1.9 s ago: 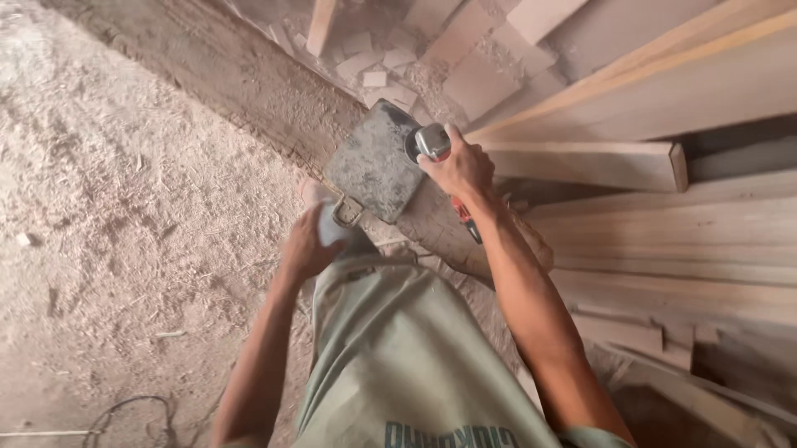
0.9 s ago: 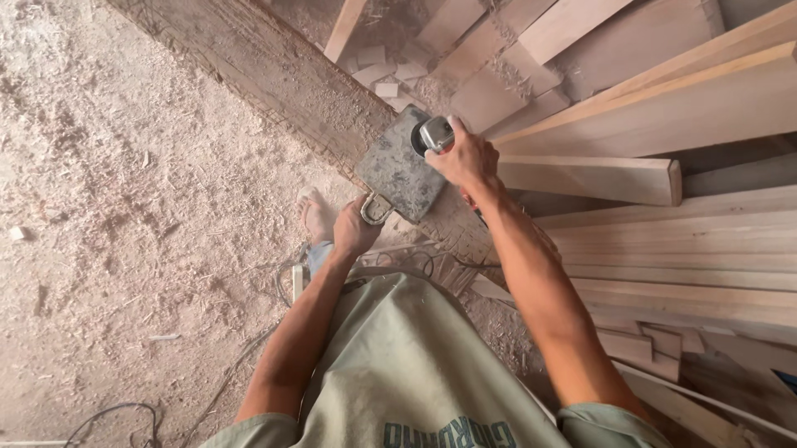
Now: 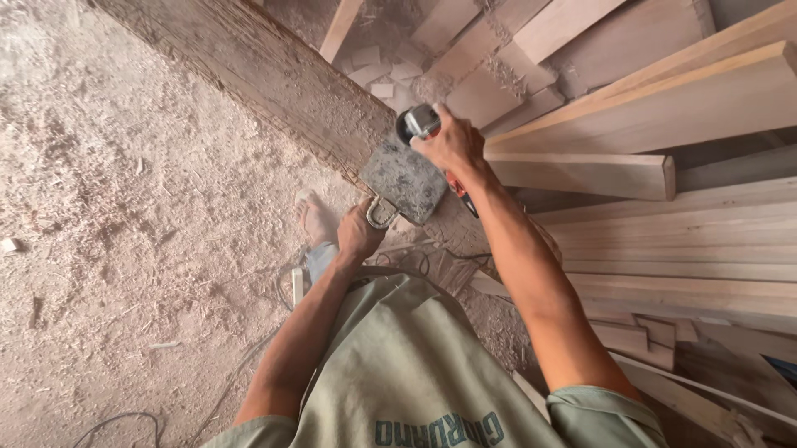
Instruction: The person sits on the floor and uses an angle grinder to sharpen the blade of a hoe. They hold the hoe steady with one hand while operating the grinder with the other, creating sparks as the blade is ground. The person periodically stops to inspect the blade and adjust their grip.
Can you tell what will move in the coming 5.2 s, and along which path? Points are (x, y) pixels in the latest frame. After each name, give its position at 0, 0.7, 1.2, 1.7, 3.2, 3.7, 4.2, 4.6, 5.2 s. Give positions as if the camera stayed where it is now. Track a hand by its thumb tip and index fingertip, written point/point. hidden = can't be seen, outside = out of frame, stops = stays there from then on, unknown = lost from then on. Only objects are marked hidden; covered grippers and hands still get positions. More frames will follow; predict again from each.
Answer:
red angle grinder: (437, 147) (439, 138) (439, 142) (452, 175) (456, 203) (444, 221) (457, 213) (472, 194) (479, 195)
right hand: (417, 148)/(434, 109) (418, 144)/(431, 107) (417, 146)/(430, 111) (432, 172)/(449, 135) (435, 212)/(454, 176) (434, 223)/(451, 188) (438, 222)/(453, 187) (454, 197)/(473, 164) (466, 196)/(483, 162)

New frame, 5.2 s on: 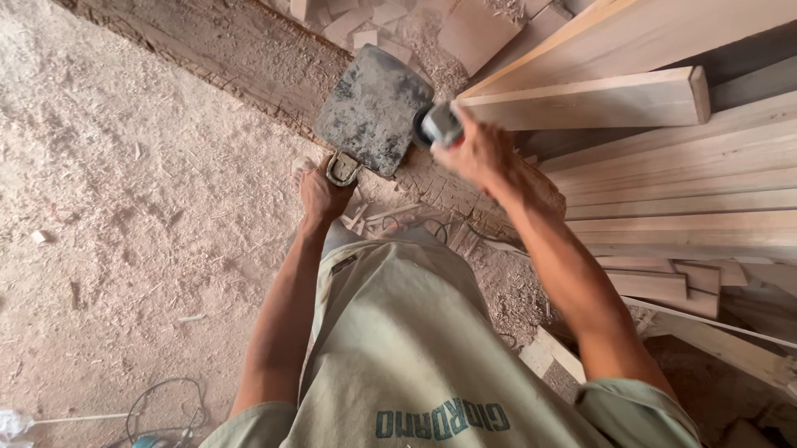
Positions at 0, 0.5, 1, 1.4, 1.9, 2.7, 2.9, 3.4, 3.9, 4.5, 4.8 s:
red angle grinder: (453, 141) (414, 154) (411, 127) (413, 126) (421, 116) (421, 110) (403, 114) (407, 87) (410, 77) (377, 98) (356, 115)
right hand: (438, 143)/(453, 102) (402, 158)/(410, 115) (399, 134)/(409, 87) (400, 135)/(410, 84) (400, 128)/(412, 79) (398, 112)/(413, 73) (389, 111)/(400, 67) (383, 87)/(398, 51) (384, 73)/(400, 33) (360, 108)/(369, 65) (346, 125)/(345, 81)

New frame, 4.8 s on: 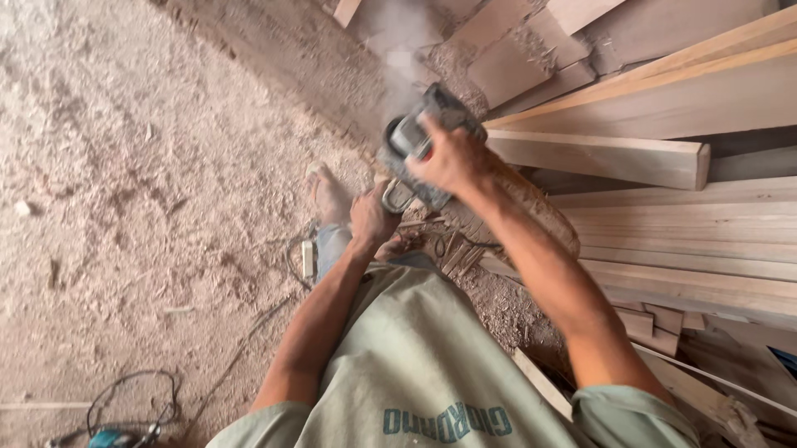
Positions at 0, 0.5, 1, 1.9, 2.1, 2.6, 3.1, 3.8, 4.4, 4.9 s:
red angle grinder: (423, 149) (418, 154) (425, 147) (417, 151) (436, 134) (419, 171) (417, 169) (417, 169) (465, 187) (497, 182)
right hand: (413, 157)/(418, 117) (411, 161)/(419, 117) (411, 161)/(418, 117) (411, 154)/(418, 115) (420, 143)/(433, 106) (408, 186)/(414, 136) (411, 184)/(416, 135) (410, 182)/(415, 135) (446, 194)/(463, 153) (471, 178)/(492, 144)

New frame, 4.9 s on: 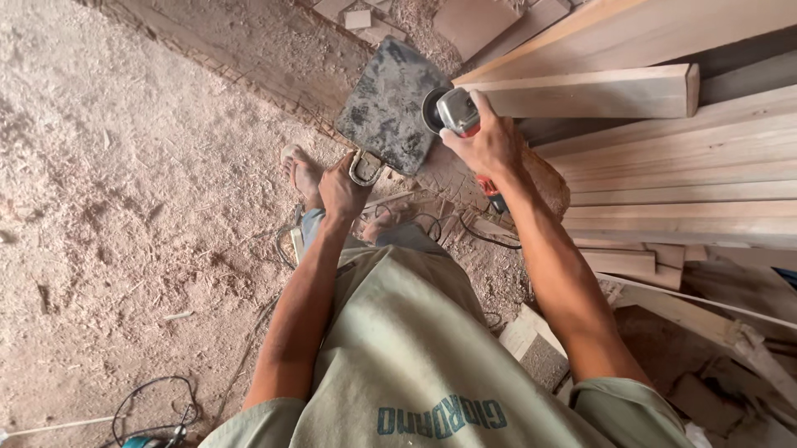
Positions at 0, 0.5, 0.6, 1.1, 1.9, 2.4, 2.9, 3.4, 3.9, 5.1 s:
red angle grinder: (471, 137) (456, 130) (473, 118) (459, 121) (500, 150) (497, 168) (443, 136) (434, 105) (421, 78) (506, 234)
hoe with gray metal blade: (394, 108) (395, 103) (395, 105) (394, 107) (396, 109) (396, 109) (396, 109) (400, 113) (394, 101) (421, 129)
left hand: (370, 176)/(360, 159) (370, 176)/(361, 159) (370, 176)/(364, 158) (375, 178)/(360, 158) (398, 202)/(365, 181) (449, 227)/(441, 214) (382, 201)/(359, 189) (383, 161)/(362, 151) (380, 160)/(368, 159) (491, 203)/(476, 190)
right hand: (443, 137)/(460, 96) (442, 134)/(455, 98) (453, 125)/(470, 85) (450, 123)/(466, 73) (522, 97)/(512, 105) (532, 120)/(507, 131) (422, 138)/(438, 100) (405, 112)/(416, 56) (398, 100)/(397, 65) (523, 222)/(507, 160)

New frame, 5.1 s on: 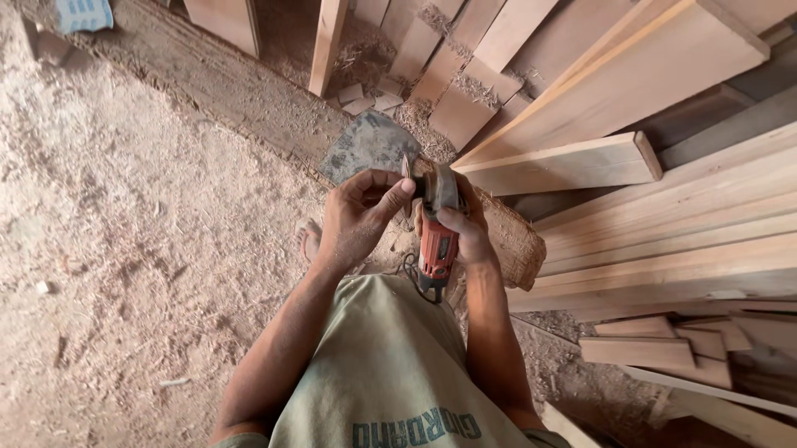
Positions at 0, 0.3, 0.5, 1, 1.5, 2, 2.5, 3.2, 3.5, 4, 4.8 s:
red angle grinder: (437, 230) (438, 235) (434, 234) (431, 231) (440, 227) (447, 223) (457, 228) (465, 234) (476, 231) (488, 238) (512, 224)
brown sanding disc: (406, 178) (413, 192) (412, 182) (423, 186) (436, 176) (441, 177) (459, 186) (466, 195) (462, 171) (491, 194) (496, 189)
left hand: (407, 186)/(403, 185) (409, 192)/(407, 200) (405, 189)/(403, 193) (411, 184)/(411, 185) (429, 198)/(429, 186) (430, 180)/(430, 181) (454, 189)/(449, 182) (451, 179)/(453, 181) (463, 176)/(460, 157) (497, 194)/(496, 181) (489, 175)/(494, 160)
right hand: (444, 212)/(435, 169) (445, 224)/(445, 174) (440, 224)/(446, 177) (445, 226)/(453, 181) (456, 223)/(466, 179) (463, 221)/(467, 175) (476, 223)/(472, 180) (490, 229)/(478, 181) (520, 218)/(477, 177) (520, 239)/(504, 192) (486, 227)/(538, 206)

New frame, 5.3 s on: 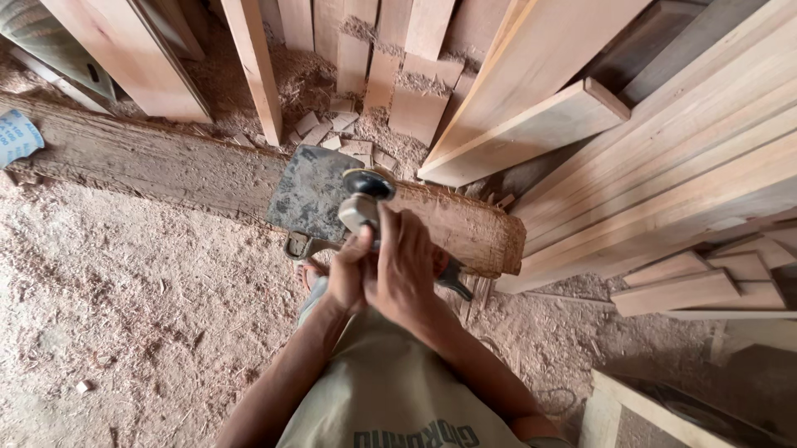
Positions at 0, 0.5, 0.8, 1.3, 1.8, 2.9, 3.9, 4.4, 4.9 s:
red angle grinder: (384, 234) (353, 254) (360, 286) (358, 296) (355, 298) (340, 297) (373, 294) (371, 294) (364, 288)
brown sanding disc: (369, 178) (331, 204) (343, 237) (342, 245) (336, 253) (333, 284) (377, 303) (382, 309) (371, 301)
left hand: (367, 228)/(391, 224) (327, 251)/(349, 221) (329, 277)/(348, 236) (309, 270)/(345, 232) (297, 270)/(344, 230) (351, 311)/(350, 279) (395, 338)/(388, 301) (396, 331)/(387, 301) (395, 327)/(383, 304)
right hand: (368, 250)/(391, 206) (373, 241)/(375, 218) (360, 274)/(348, 239) (350, 290)/(341, 242) (356, 292)/(342, 263) (353, 298)/(356, 292) (377, 327)/(380, 303) (387, 303)/(392, 301) (375, 316)/(383, 304)

